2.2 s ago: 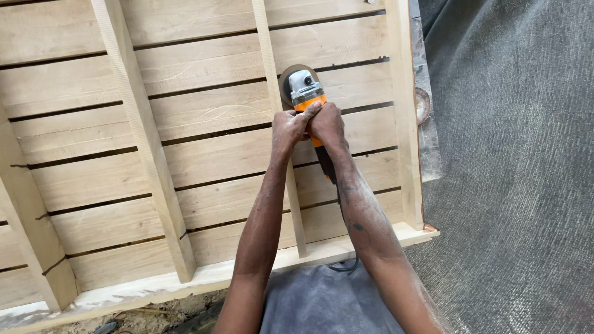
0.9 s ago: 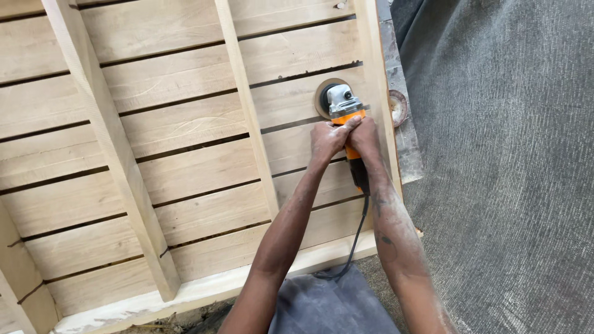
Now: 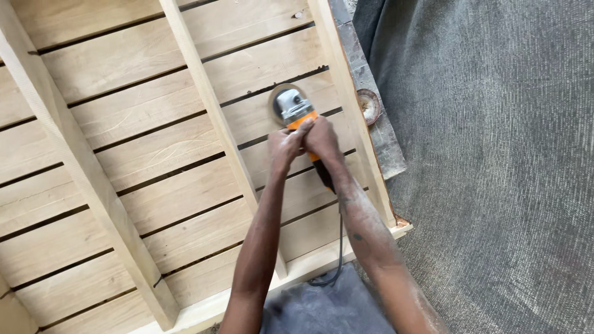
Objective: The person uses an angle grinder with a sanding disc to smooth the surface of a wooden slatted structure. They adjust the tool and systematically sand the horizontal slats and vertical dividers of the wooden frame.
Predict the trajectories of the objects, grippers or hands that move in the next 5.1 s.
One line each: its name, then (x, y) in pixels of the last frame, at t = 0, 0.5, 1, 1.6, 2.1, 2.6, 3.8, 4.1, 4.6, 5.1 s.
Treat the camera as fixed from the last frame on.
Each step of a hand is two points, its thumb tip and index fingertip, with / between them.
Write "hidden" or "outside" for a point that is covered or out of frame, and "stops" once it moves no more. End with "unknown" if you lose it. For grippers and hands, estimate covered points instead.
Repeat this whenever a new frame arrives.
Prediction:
orange corded angle grinder with sanding disc: (303, 124) (329, 103) (309, 90) (266, 102) (251, 106) (293, 85) (257, 74) (240, 76) (263, 70) (302, 58)
left hand: (310, 119)/(305, 134) (338, 98)/(326, 118) (317, 83)/(309, 102) (269, 97)/(267, 115) (253, 99)/(253, 118) (298, 77)/(295, 94) (260, 64)/(256, 92) (241, 68)/(240, 94) (265, 61)/(263, 86) (309, 46)/(299, 74)
right hand: (300, 129)/(309, 130) (323, 109)/(333, 110) (302, 98)/(314, 97) (259, 110)/(273, 110) (248, 112)/(260, 111) (286, 95)/(300, 93) (253, 83)/(267, 83) (234, 86)/(250, 85) (260, 81)/(274, 80) (299, 65)/(310, 66)

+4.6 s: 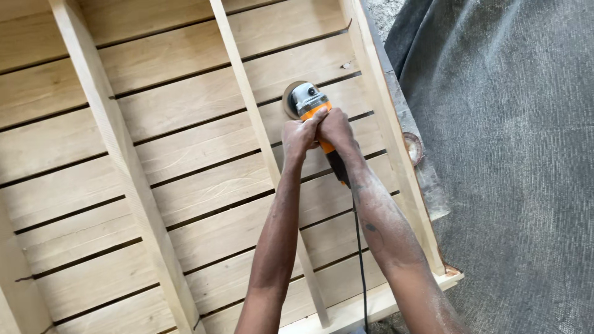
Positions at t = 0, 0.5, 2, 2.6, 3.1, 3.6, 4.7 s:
orange corded angle grinder with sanding disc: (316, 115) (353, 104) (364, 153) (314, 156) (305, 155) (299, 146) (301, 96)
left hand: (323, 108)/(316, 130) (365, 95)/(351, 119) (377, 148)/(362, 166) (321, 152)/(316, 170) (312, 152)/(308, 173) (305, 141)/(302, 161) (306, 87)/(302, 111)
right hand: (312, 124)/(324, 123) (347, 110)/(357, 110) (357, 155)/(365, 157) (311, 162)/(319, 163) (302, 163)/(312, 161) (298, 153)/(307, 153) (298, 99)/(307, 103)

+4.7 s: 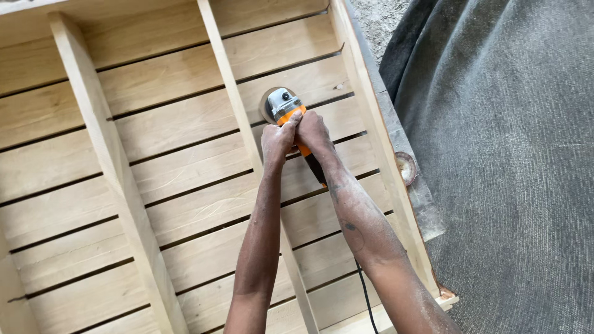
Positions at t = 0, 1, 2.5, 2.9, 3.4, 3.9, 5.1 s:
orange corded angle grinder with sanding disc: (293, 119) (340, 97) (336, 86) (286, 89) (267, 94) (306, 80) (263, 70)
left hand: (298, 111)/(294, 133) (348, 87)/(336, 113) (346, 79)/(337, 96) (290, 85)/(284, 100) (273, 86)/(270, 106) (308, 66)/(304, 91) (263, 58)/(261, 83)
right hand: (291, 121)/(300, 125) (341, 97)/(348, 101) (337, 91)/(338, 93) (283, 96)/(290, 98) (268, 96)/(279, 99) (307, 79)/(315, 83) (261, 69)/(274, 73)

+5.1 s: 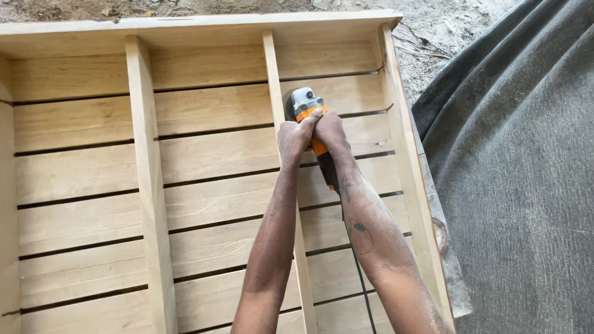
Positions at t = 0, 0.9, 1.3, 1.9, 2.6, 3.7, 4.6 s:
orange corded angle grinder with sanding disc: (313, 118) (378, 115) (370, 107) (319, 100) (359, 96) (361, 80) (308, 71)
left hand: (320, 110)/(310, 131) (390, 105)/(371, 125) (382, 98)/(364, 120) (324, 90)/(314, 112) (352, 117)/(357, 138) (381, 121)/(378, 131) (336, 112)/(336, 116)
right hand: (310, 115)/(320, 121) (371, 120)/(378, 121) (363, 113)/(371, 117) (314, 102)/(324, 106) (346, 103)/(355, 102) (349, 89)/(361, 91) (295, 80)/(307, 76)

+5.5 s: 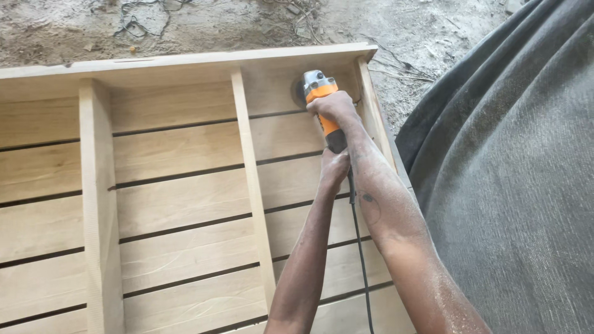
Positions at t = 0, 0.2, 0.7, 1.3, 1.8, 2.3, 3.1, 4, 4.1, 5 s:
orange corded angle grinder with sanding disc: (324, 101) (337, 98) (325, 99) (285, 104) (322, 100) (349, 97) (277, 103) (347, 92) (340, 99) (281, 118)
left hand: (354, 145)/(353, 147) (364, 142)/(363, 143) (351, 144)/(348, 141) (321, 147)/(315, 142) (356, 143)/(353, 144) (373, 139)/(373, 144) (314, 144)/(311, 147) (370, 139)/(368, 145) (365, 141)/(363, 144) (310, 163)/(309, 165)
right hand: (311, 111)/(324, 106) (325, 108)/(337, 104) (312, 109)/(323, 103) (273, 117)/(286, 108) (311, 110)/(322, 104) (336, 106)/(347, 100) (266, 116)/(278, 108) (332, 104)/(345, 100) (327, 104)/(341, 100) (266, 130)/(277, 124)

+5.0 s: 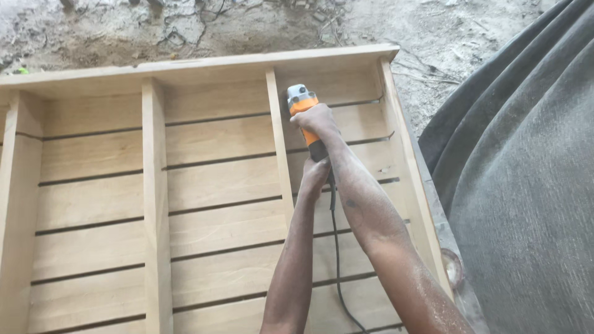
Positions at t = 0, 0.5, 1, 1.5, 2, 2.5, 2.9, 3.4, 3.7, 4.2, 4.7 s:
orange corded angle grinder with sanding disc: (306, 113) (308, 136) (313, 168) (319, 208) (327, 250) (354, 266) (403, 253) (399, 212) (394, 187) (384, 149) (376, 117)
left hand: (332, 153)/(331, 156) (339, 175)/(334, 175) (343, 211)/(338, 210) (353, 255)/(346, 251) (363, 303)/(353, 288) (387, 324)/(382, 318) (433, 313)/(427, 309) (425, 267)/(417, 262) (419, 239)/(412, 236) (410, 196)/(405, 198) (400, 157)/(395, 163)
right hand: (293, 124)/(303, 119) (296, 145)/(308, 137) (302, 182)/(314, 172) (307, 221)/(319, 210) (313, 265)/(326, 253) (340, 278)/(355, 268) (386, 260)/(399, 253) (387, 219)/(397, 216) (382, 191)/(393, 188) (372, 159)/(384, 155) (363, 122)/(375, 118)

